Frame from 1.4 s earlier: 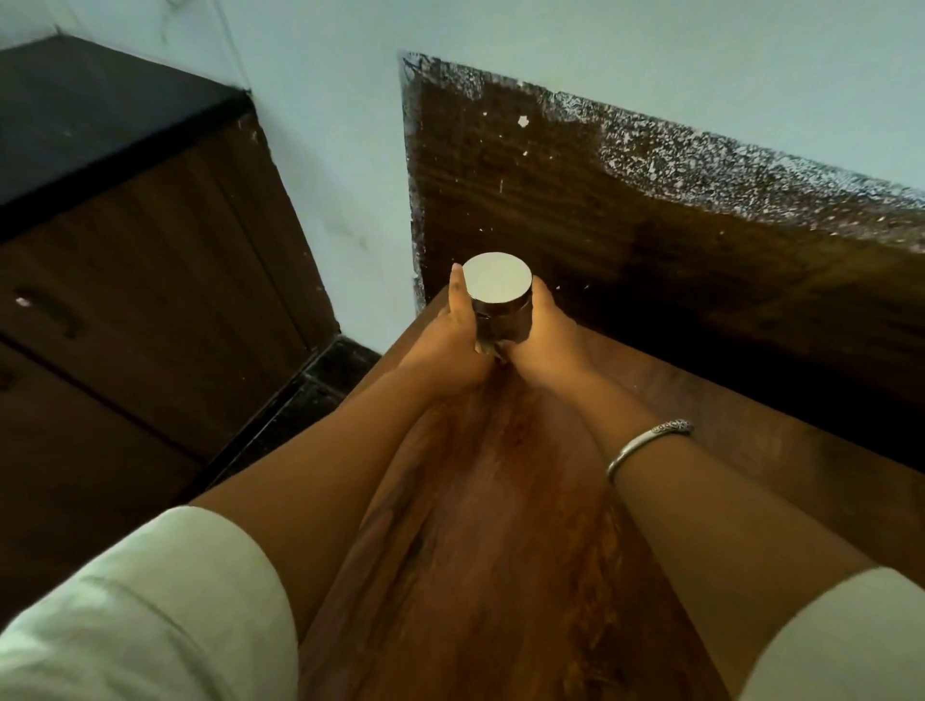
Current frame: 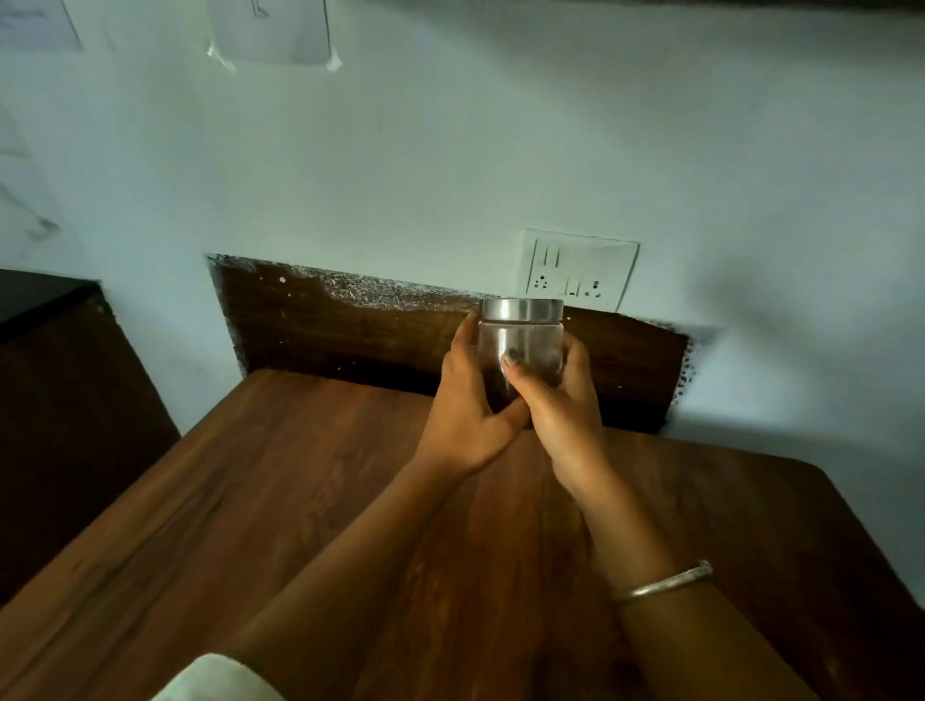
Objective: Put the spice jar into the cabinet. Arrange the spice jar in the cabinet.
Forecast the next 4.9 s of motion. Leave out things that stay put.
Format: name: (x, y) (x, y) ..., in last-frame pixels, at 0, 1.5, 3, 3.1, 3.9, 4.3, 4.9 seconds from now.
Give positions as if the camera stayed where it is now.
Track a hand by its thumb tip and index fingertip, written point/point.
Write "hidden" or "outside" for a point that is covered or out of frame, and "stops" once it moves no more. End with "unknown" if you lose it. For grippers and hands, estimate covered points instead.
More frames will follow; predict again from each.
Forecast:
cinnamon jar with steel lid: (520, 351) outside outside outside outside hidden hidden
left hand: (541, 396)/(478, 309) (821, 329)/(777, 200) outside outside (746, 38)/outside outside outside
right hand: (502, 355)/(538, 324) (799, 341)/(881, 249) outside outside outside outside outside

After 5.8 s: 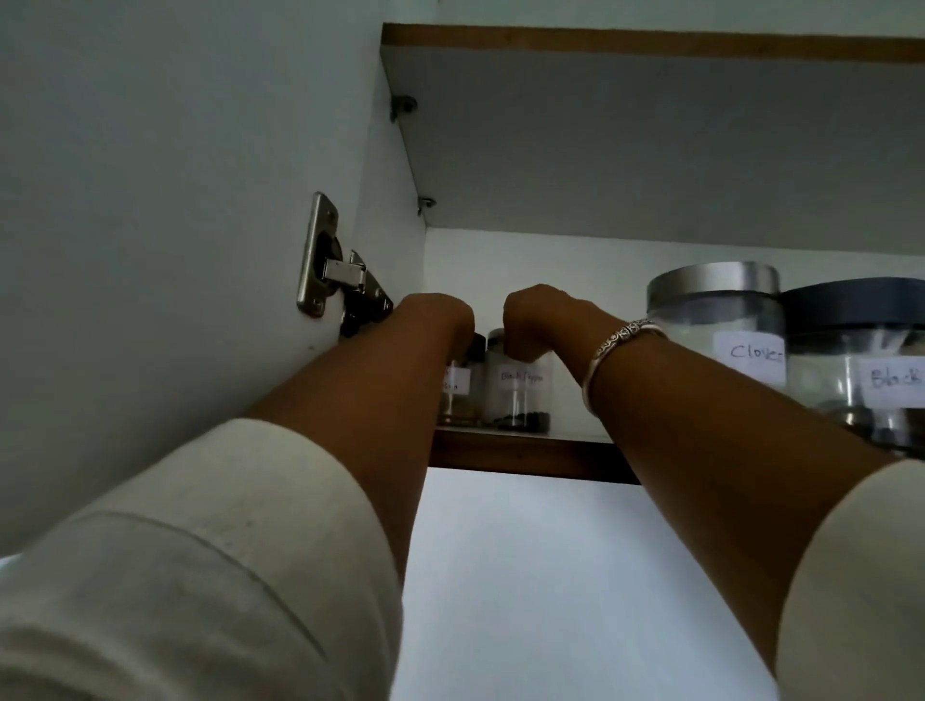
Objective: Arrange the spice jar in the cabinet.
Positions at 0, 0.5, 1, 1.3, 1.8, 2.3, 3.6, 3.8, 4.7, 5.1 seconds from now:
black pepper jar with steel lid: (519, 380) (539, 383) stops
cloves jar with steel lid: (718, 344) (718, 344) (718, 344) (712, 360) (679, 367) (606, 380) (618, 374) stops
black pepper jar with dark lid: (861, 364) (861, 364) (861, 364) (846, 373) (767, 379) (678, 389) (628, 399) stops
red chilli powder jar: outside outside outside outside outside outside outside outside outside (852, 391)
left hand: (447, 350)/(443, 341) (472, 345)/(467, 277) (563, 308)/(547, 214) (791, 266)/(747, 189) (734, 275)/(707, 263) (629, 323)/(614, 311) (707, 337)/(688, 293) (822, 287)/(791, 244) outside (874, 321)/(840, 323)
right hand: (520, 346)/(530, 339) (500, 351)/(508, 301) (544, 311)/(537, 250) (773, 239)/(761, 224) (842, 301)/(817, 295) (717, 337)/(739, 337) (708, 341)/(699, 298) (827, 274)/(813, 267) outside outside

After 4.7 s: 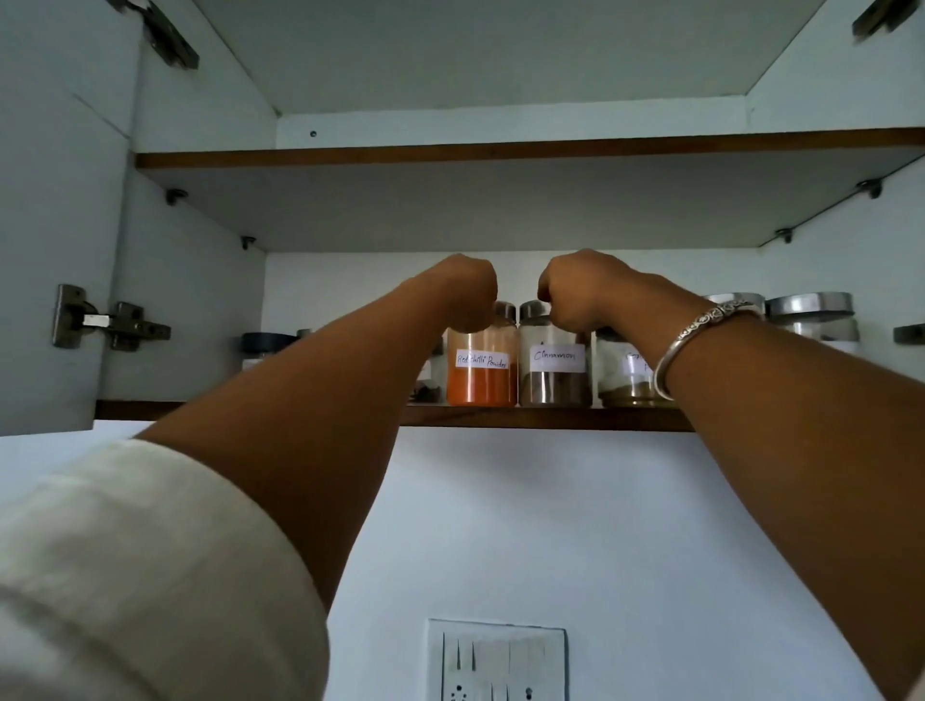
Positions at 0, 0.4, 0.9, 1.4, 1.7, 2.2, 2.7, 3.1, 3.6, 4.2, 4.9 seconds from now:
cinnamon jar with steel lid: (554, 357) (536, 362) (518, 369) (515, 369) (515, 369) (537, 360) stops
coriander powder jar with dark lid: (630, 371) (630, 371) (630, 371) (630, 371) (630, 371) (630, 371) (630, 371) (644, 355) (642, 359) (600, 368) (587, 374)
fennel jar with steel lid: (734, 306) (734, 306) (734, 306) (734, 306) (734, 306) (734, 306) (734, 306) (725, 355) (716, 357) (657, 365) (634, 371)
left hand: (486, 306)/(481, 304) (472, 317)/(468, 318) (469, 332)/(464, 330) (466, 345)/(467, 336) (478, 350)/(472, 331) (477, 350)/(487, 301) (553, 338)/(571, 281) (618, 343)/(634, 289) (667, 316)/(665, 300) (598, 330)/(612, 315) (585, 346)/(578, 345)
right hand: (551, 310)/(544, 296) (539, 324)/(537, 323) (523, 335)/(527, 335) (519, 345)/(521, 346) (520, 354)/(517, 341) (510, 348)/(497, 306) (588, 314)/(571, 269) (723, 315)/(721, 280) (756, 323)/(730, 302) (667, 331)/(659, 327) (641, 342)/(641, 345)

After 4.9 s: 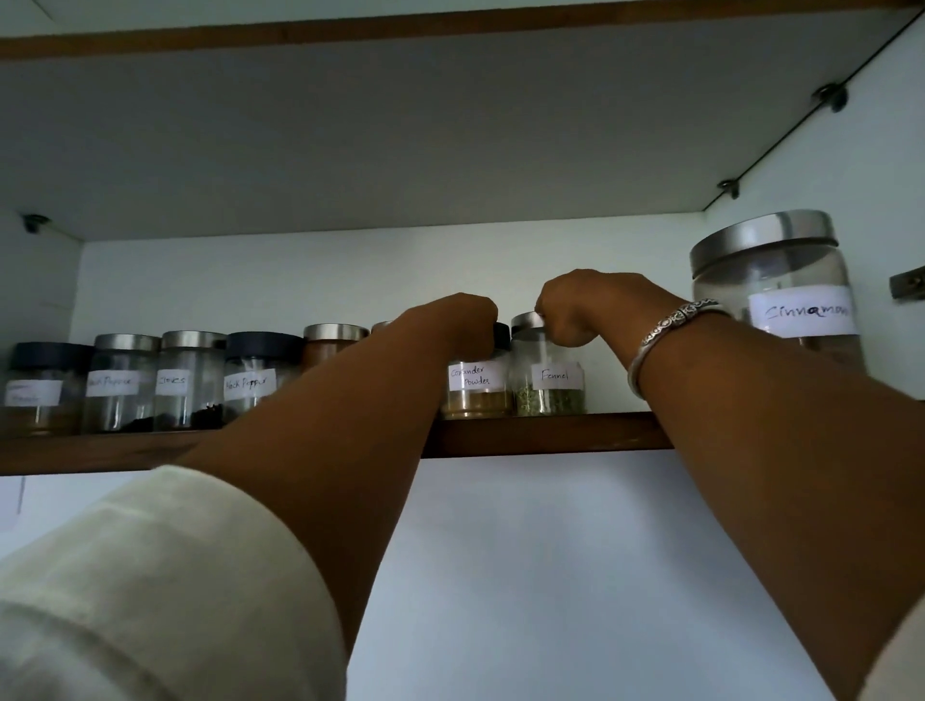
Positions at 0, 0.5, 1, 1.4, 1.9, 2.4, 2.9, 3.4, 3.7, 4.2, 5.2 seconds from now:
cinnamon jar with steel lid: (781, 308) (781, 308) (781, 308) (781, 308) (791, 307) (671, 342) (629, 362) (614, 364) stops
left hand: (482, 336)/(478, 337) (478, 346)/(486, 352) (482, 352)/(490, 297) (498, 339)/(490, 314) (471, 362)/(448, 403) (465, 344)/(444, 382) (466, 337)/(448, 355) (470, 334)/(450, 359) (469, 331)/(449, 354) (463, 336)/(443, 369) (456, 350)/(431, 402)
right hand: (556, 328)/(557, 331) (561, 354)/(550, 336) (566, 354)/(532, 284) (564, 347)/(536, 265) (696, 246)/(734, 212) (673, 292)/(646, 285) (633, 318)/(632, 323) (637, 334)/(607, 301) (635, 347)/(608, 311) (614, 351)/(586, 267) (529, 371)/(564, 441)

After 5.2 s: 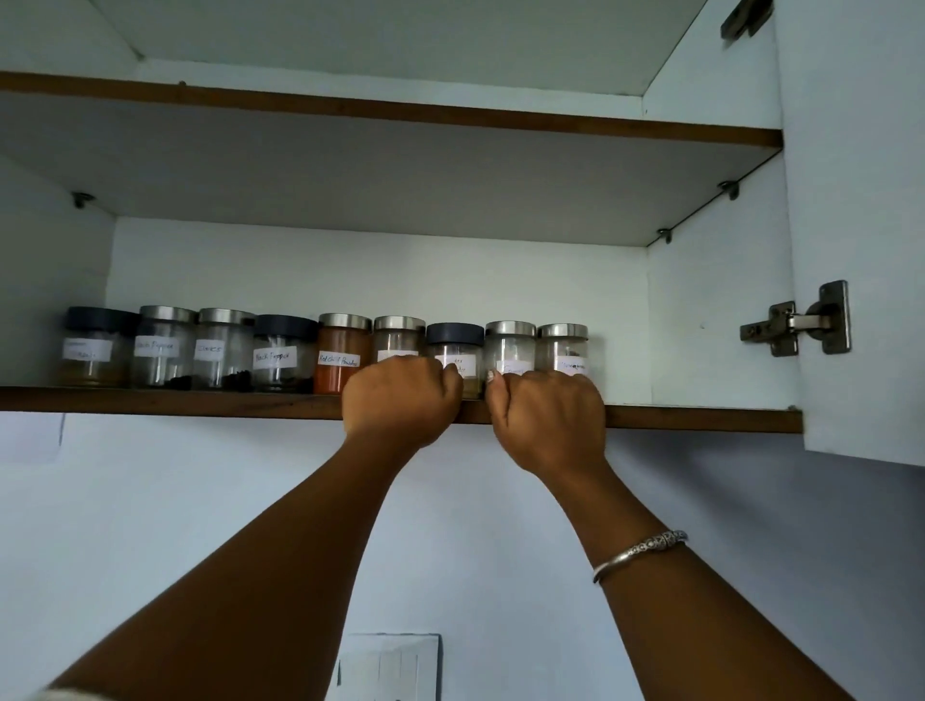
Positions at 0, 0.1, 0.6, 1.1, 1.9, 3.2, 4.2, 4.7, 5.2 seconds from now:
black pepper jar with steel lid: (165, 348) (165, 348) (165, 348) (165, 348) hidden (148, 349) stops
black pepper jar with dark lid: (283, 354) (283, 354) (283, 354) (283, 354) (252, 353) (206, 350) (90, 350) stops
left hand: (449, 354)/(428, 387) (458, 365)/(434, 397) (397, 424)/(400, 383) (165, 375)/(173, 397) (207, 324)/(221, 286) (181, 306)/(194, 273) (130, 307)/(145, 284) (91, 302)/(97, 302) (99, 307)/(107, 297)
right hand: (496, 373)/(515, 419) (501, 378)/(517, 428) (463, 402)/(488, 403) (142, 399)/(190, 404) (255, 343)/(268, 313) (274, 327)/(261, 298) (176, 329)/(189, 268) (159, 336)/(165, 282) (148, 344)/(132, 290)

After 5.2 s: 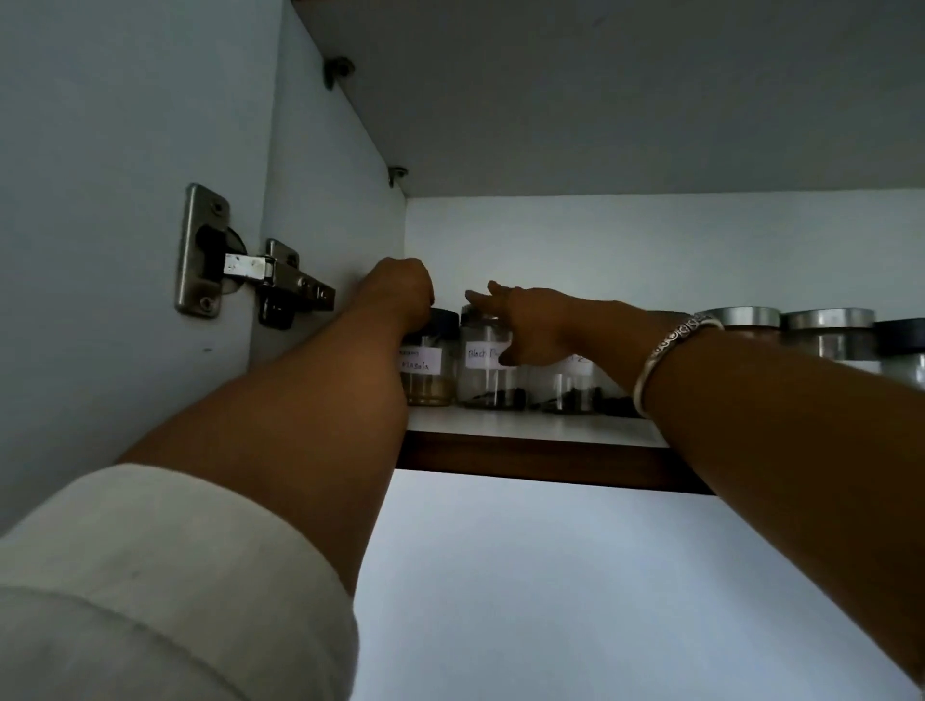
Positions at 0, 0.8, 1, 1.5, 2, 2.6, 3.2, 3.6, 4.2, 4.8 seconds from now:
black pepper jar with dark lid: (622, 396) (666, 321) (700, 369) (682, 354) stops
cinnamon jar with steel lid: (830, 335) (880, 385) (877, 383) (877, 374) (854, 374) (847, 374) (892, 352) stops
coriander powder jar with dark lid: (902, 351) (902, 351) (902, 351) (902, 351) outside (908, 377) (894, 398) stops
left hand: (424, 307)/(422, 294) (738, 334)/(734, 322) (671, 327)/(671, 319) (713, 317)/(724, 287) (864, 321)/(838, 304) (855, 316)/(828, 300) outside outside outside outside
right hand: (502, 353)/(470, 284) (775, 356)/(747, 309) (788, 354)/(748, 297) (803, 332)/(758, 267) (911, 336)/(873, 307) (905, 329)/(871, 313) outside outside outside outside

